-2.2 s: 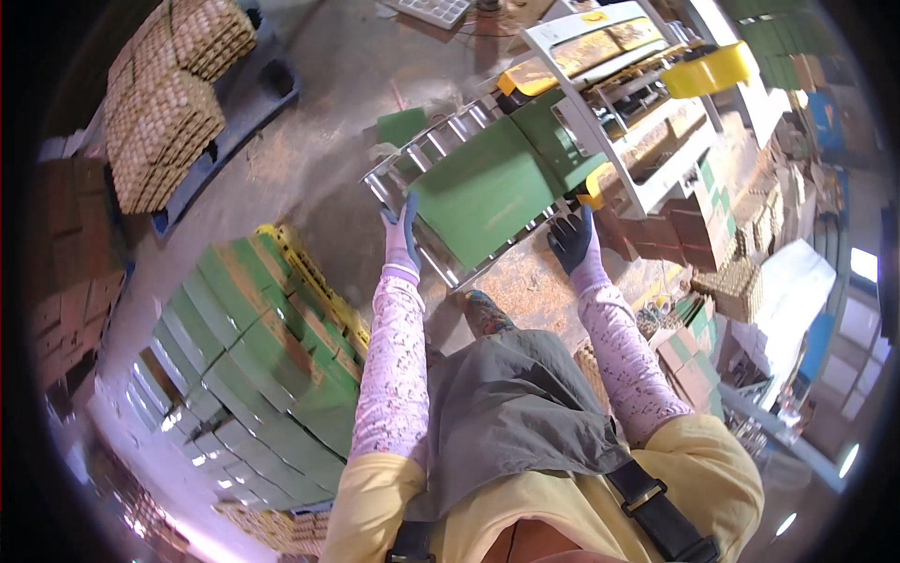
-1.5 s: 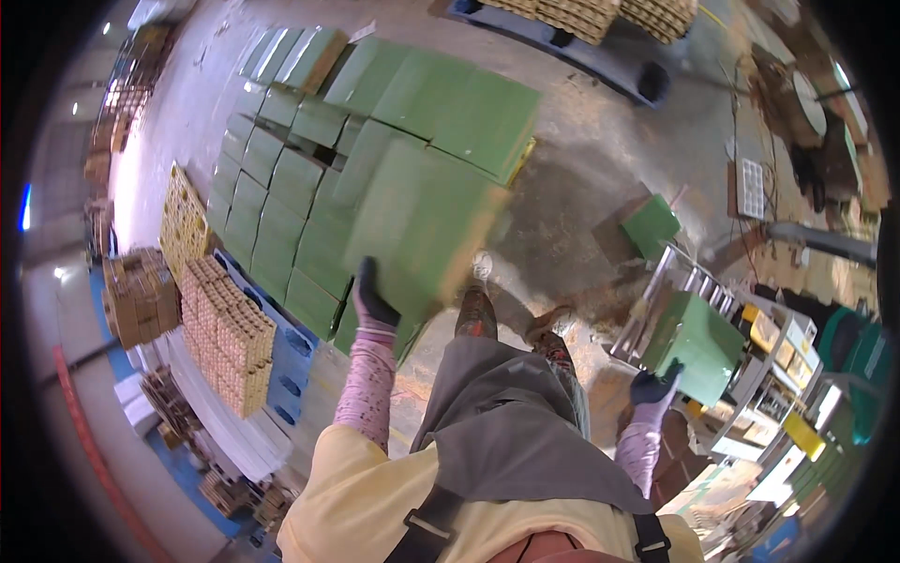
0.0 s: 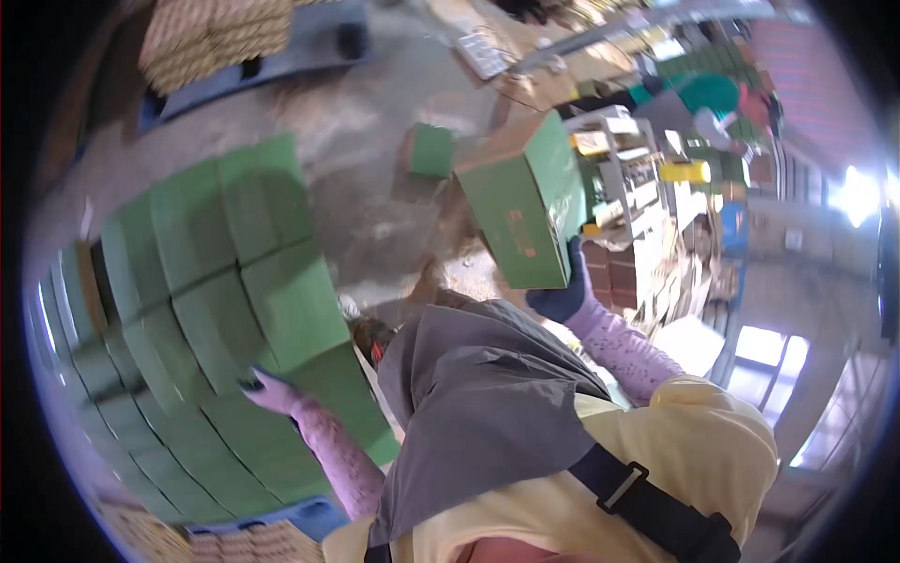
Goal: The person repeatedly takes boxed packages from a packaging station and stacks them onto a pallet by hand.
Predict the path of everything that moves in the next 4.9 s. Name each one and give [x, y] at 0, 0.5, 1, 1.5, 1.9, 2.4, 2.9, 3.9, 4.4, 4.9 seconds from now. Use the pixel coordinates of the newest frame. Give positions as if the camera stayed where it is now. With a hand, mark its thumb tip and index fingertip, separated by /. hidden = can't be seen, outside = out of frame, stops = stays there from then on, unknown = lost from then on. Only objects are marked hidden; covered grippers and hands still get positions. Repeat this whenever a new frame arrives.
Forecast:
green cardboard box: [523, 197] [667, 230] [665, 227] [665, 227] hidden hidden hidden hidden hidden hidden
green cardboard box: hidden [590, 199] [590, 199] [592, 255] [557, 367] [409, 518] [286, 537] [103, 364] stops
left hand: [249, 355]/[237, 363] [470, 246]/[440, 242] [505, 236]/[476, 228] [469, 329]/[455, 330] [464, 430]/[460, 410] [418, 551]/[402, 539] outside/[308, 559] [329, 555]/[322, 551] [329, 537]/[323, 527] [464, 337]/[439, 319]
right hand: [573, 243]/[540, 245] [664, 262]/[662, 254] [581, 249]/[567, 249] [599, 266]/[577, 275] [559, 377]/[541, 404] [441, 500]/[432, 496] [317, 526]/[315, 522] [189, 439]/[193, 420] [413, 475]/[411, 471] [544, 332]/[536, 329]

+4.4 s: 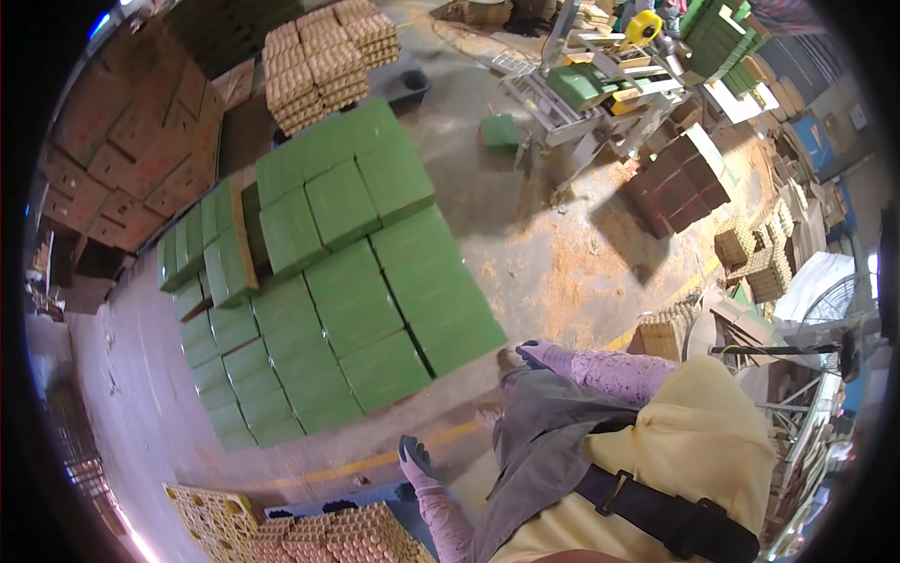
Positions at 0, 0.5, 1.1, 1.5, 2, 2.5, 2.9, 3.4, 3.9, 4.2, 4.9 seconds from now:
green cardboard box: [577, 84] [577, 84] [536, 84] [460, 228] [351, 521] [222, 486] [157, 392] [167, 315] stops
green cardboard box: hidden [605, 71] [571, 74] [565, 89] [383, 356] [261, 388] [186, 316] [195, 291] stops
green cardboard box: hidden hidden hidden hidden hidden hidden hidden hidden [573, 85] [573, 85] [533, 96]
left hand: [406, 441]/[405, 435] [513, 160]/[495, 164] [506, 106]/[507, 109] [480, 276]/[482, 253] [404, 498]/[393, 484] [252, 515]/[252, 493] [173, 416]/[178, 405] [177, 328]/[191, 334] [221, 346]/[228, 346] [360, 348]/[362, 348] [511, 102]/[501, 116]
right hand: [517, 351]/[519, 356] [605, 176]/[600, 180] [582, 88]/[576, 99] [580, 108]/[560, 113] [444, 327]/[426, 357] [288, 388]/[291, 390] [195, 318]/[203, 320] [269, 438]/[273, 423] [360, 473]/[373, 467] [501, 456]/[513, 447] [654, 334]/[657, 338]

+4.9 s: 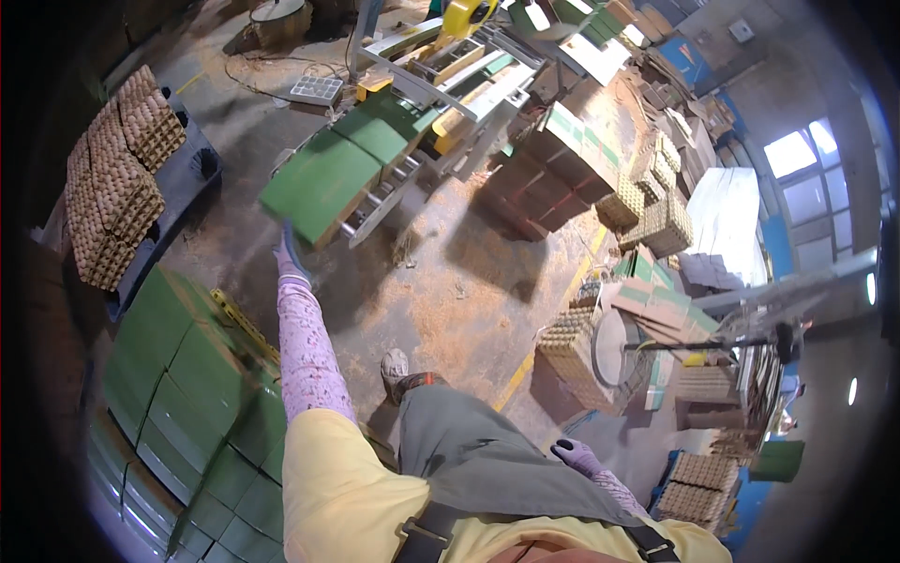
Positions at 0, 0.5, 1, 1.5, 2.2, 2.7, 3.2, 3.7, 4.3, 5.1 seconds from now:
green cardboard box: [318, 186] [334, 177] [321, 316] outside outside outside outside stops
green cardboard box: [380, 127] [389, 102] [344, 207] outside outside [181, 554] outside stops
green cardboard box: hidden hidden hidden hidden hidden hidden [171, 489] [280, 235] [280, 203] [294, 447]
green cardboard box: hidden hidden hidden hidden hidden hidden hidden [363, 143] [363, 143] [301, 297]
left hand: [285, 226]/[286, 235] [284, 225]/[284, 226] [303, 351]/[299, 349] outside outside outside outside [342, 506]/[323, 503] [255, 248]/[255, 243] [344, 494]/[338, 485]
right hand: [550, 448]/[556, 439] [410, 139]/[401, 151] [382, 195]/[373, 204] [299, 545]/[294, 539] outside [189, 549]/[189, 543] [253, 560]/[242, 539] [317, 243]/[304, 203] [362, 180]/[370, 174] [323, 279]/[321, 273]

